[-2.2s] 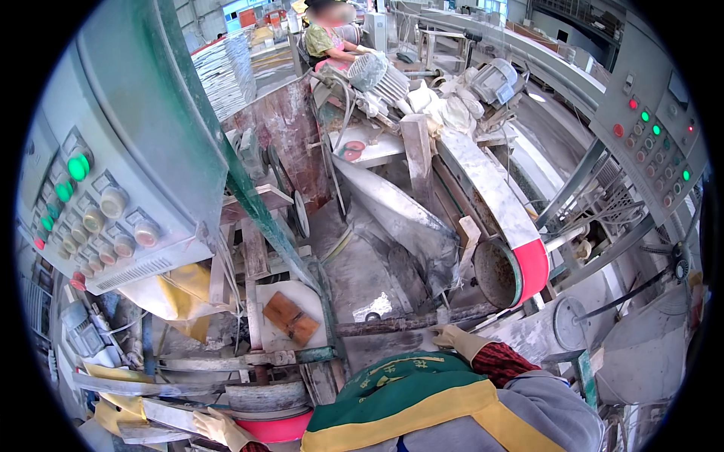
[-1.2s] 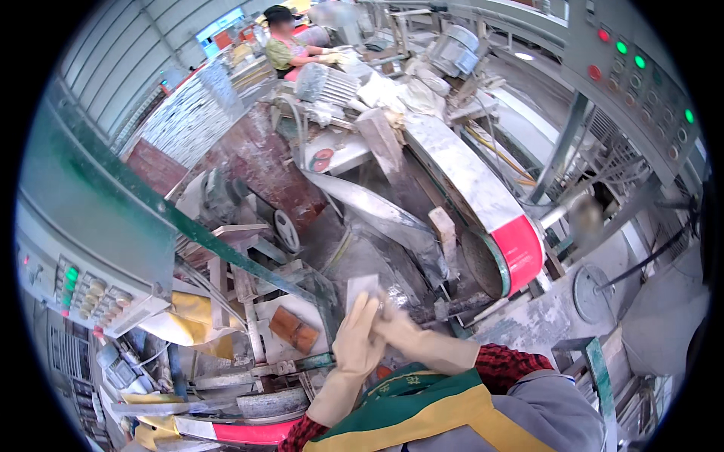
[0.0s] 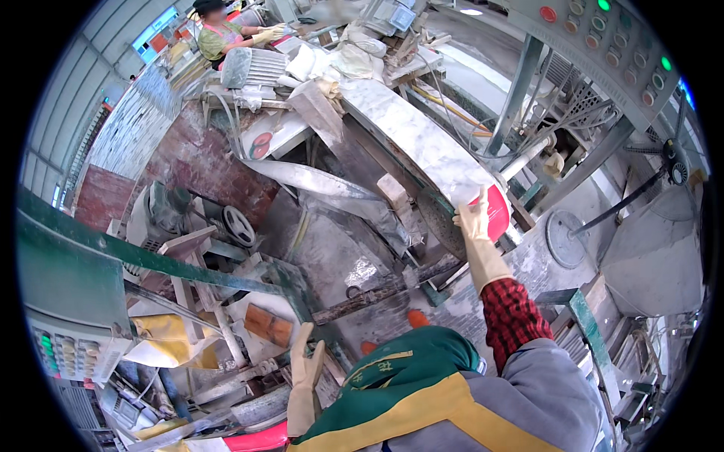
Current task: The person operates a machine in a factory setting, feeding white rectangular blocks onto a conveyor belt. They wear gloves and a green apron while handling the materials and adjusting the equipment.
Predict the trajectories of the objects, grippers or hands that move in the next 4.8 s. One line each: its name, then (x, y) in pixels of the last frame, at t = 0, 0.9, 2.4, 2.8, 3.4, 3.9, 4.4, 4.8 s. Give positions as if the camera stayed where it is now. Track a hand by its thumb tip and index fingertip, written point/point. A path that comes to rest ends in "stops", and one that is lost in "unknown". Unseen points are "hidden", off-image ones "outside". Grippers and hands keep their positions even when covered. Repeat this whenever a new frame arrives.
white marble tile: (469, 198) (459, 177) (459, 177) (459, 177) (459, 177) (459, 177) (459, 177) hidden
white marble tile: (205, 445) (205, 445) (223, 443) (252, 439) (354, 265) (476, 195) (481, 197) (463, 187)
left hand: (322, 345)/(311, 328) (218, 430)/(208, 440) (232, 428)/(221, 433) (263, 431)/(247, 428) (373, 318)/(359, 287) (326, 338)/(312, 319) (318, 343)/(305, 326) (269, 367)/(261, 359)
right hand: (458, 206)/(479, 190) (392, 307)/(387, 293) (394, 319)/(386, 306) (389, 325)/(381, 315) (367, 283)/(372, 248) (467, 205)/(490, 192) (467, 202)/(484, 189) (379, 291)/(371, 275)

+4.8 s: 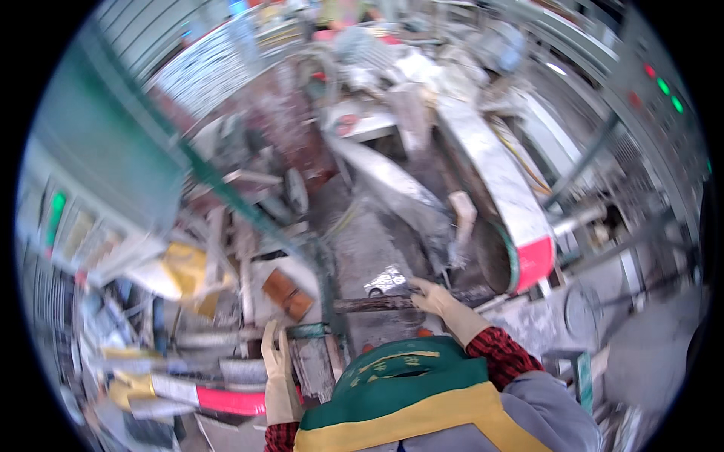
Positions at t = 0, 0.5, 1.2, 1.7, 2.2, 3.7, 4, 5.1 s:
white marble tile: (176, 391) (176, 391) (176, 391) (176, 391) (176, 391) (283, 336) (426, 255) (533, 238)
left hand: (282, 335)/(276, 324) (208, 379)/(189, 384) (201, 381)/(187, 383) (200, 381)/(185, 385) (201, 381)/(188, 384) (307, 346)/(290, 322) (410, 310)/(409, 276) (342, 322)/(337, 303)
right hand: (416, 296)/(413, 279) (458, 318)/(456, 316) (427, 331)/(422, 317) (428, 326)/(424, 312) (429, 329)/(422, 317) (352, 317)/(348, 302) (418, 277)/(432, 250) (514, 245)/(535, 232)

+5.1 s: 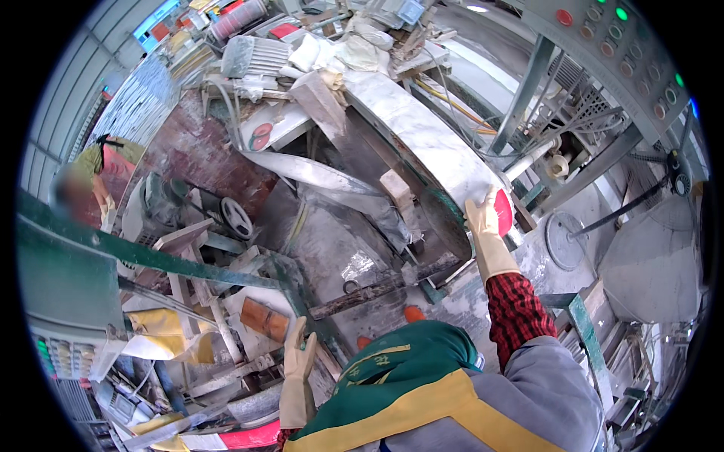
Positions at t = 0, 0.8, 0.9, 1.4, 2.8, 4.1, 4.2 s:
white marble tile: (480, 197) (466, 180) stops
white marble tile: (204, 442) (204, 442) (204, 442) (204, 442) (204, 442) (262, 386) (276, 362)
left hand: (313, 338)/(302, 321) (218, 423)/(204, 430) (215, 426)/(204, 434) (219, 430)/(211, 434) (227, 428)/(216, 432) (280, 387)/(259, 370) (294, 366)/(275, 348)
right hand: (464, 205)/(484, 185) (387, 306)/(376, 295) (401, 302)/(394, 291) (400, 314)/(393, 302) (400, 313)/(392, 302) (355, 317)/(348, 306) (343, 319)/(336, 307)

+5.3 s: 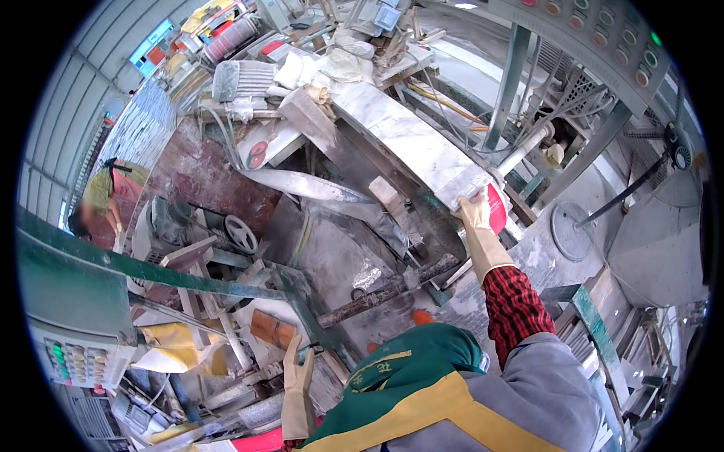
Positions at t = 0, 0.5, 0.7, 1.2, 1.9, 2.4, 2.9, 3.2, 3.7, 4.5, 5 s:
white marble tile: (209, 447) (209, 447) (209, 447) (209, 447) (209, 447) (212, 445) (258, 440) (275, 356) (452, 210) (477, 196) (444, 196)
left hand: (313, 351)/(301, 336) (297, 371)/(287, 359) (287, 382)/(275, 371) (254, 410)/(239, 408) (235, 434)/(227, 443) (242, 431)/(227, 438) (271, 430)/(250, 431) (305, 369)/(276, 349) (355, 318)/(341, 289) (317, 350)/(302, 330) (253, 387)/(240, 380)
right hand: (462, 199)/(483, 184) (470, 196)/(487, 185) (456, 205)/(472, 181) (450, 196)/(453, 171) (372, 311)/(367, 294) (412, 311)/(408, 298) (388, 314)/(382, 304) (344, 313)/(339, 299) (449, 228)/(474, 202) (466, 203)/(490, 191) (370, 282)/(367, 269)

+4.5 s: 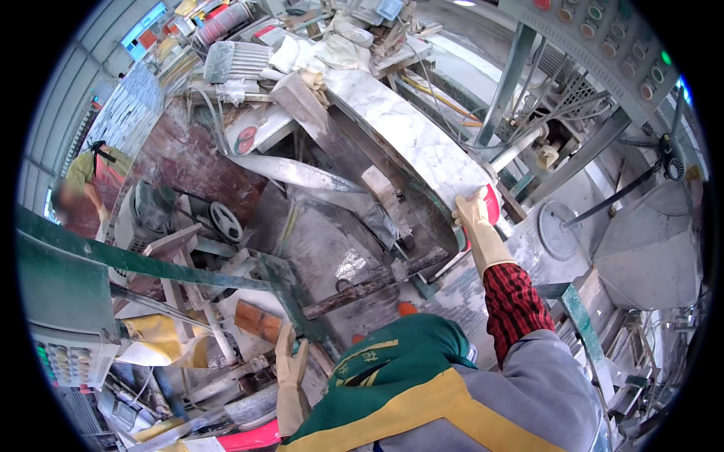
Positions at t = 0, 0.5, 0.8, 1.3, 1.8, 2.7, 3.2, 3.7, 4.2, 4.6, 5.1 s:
white marble tile: (471, 191) (443, 179) stops
white marble tile: (203, 445) (203, 445) (203, 445) (203, 445) (203, 445) (203, 445) (203, 445) (223, 448) (225, 444) (246, 437) (283, 307)
left hand: (305, 344)/(289, 324) (240, 383)/(227, 376) (215, 422)/(203, 427) (229, 429)/(215, 435) (228, 428)/(216, 433) (231, 426)/(219, 431) (234, 426)/(223, 431) (235, 425)/(224, 431) (235, 430)/(221, 438) (265, 425)/(245, 431) (320, 319)/(291, 298)
right hand: (458, 197)/(482, 187) (359, 275)/(355, 262) (387, 290)/(379, 282) (364, 305)/(352, 294) (383, 301)/(376, 292) (381, 301)/(375, 291) (384, 303)/(378, 294) (388, 304)/(382, 297) (387, 307)/(381, 298) (394, 308)/(387, 298) (310, 312)/(306, 283)

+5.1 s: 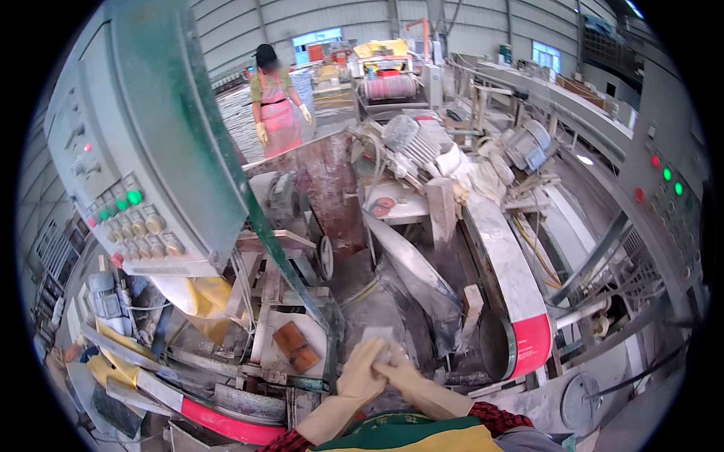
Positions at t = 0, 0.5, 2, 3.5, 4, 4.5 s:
white marble tile: (378, 345) (533, 330) (534, 316) stops
white marble tile: (165, 393) (165, 393) (165, 393) (165, 393) (197, 405) (231, 415)
left hand: (387, 372)/(378, 343) (383, 381)/(382, 360) (198, 382)/(174, 377) (197, 402)/(182, 390) (200, 391)/(181, 391) (244, 413)/(227, 407)
right hand: (381, 363)/(388, 341) (521, 343)/(544, 336) (394, 381)/(389, 369) (420, 397)/(418, 390) (416, 406)/(414, 394) (404, 392)/(401, 382)

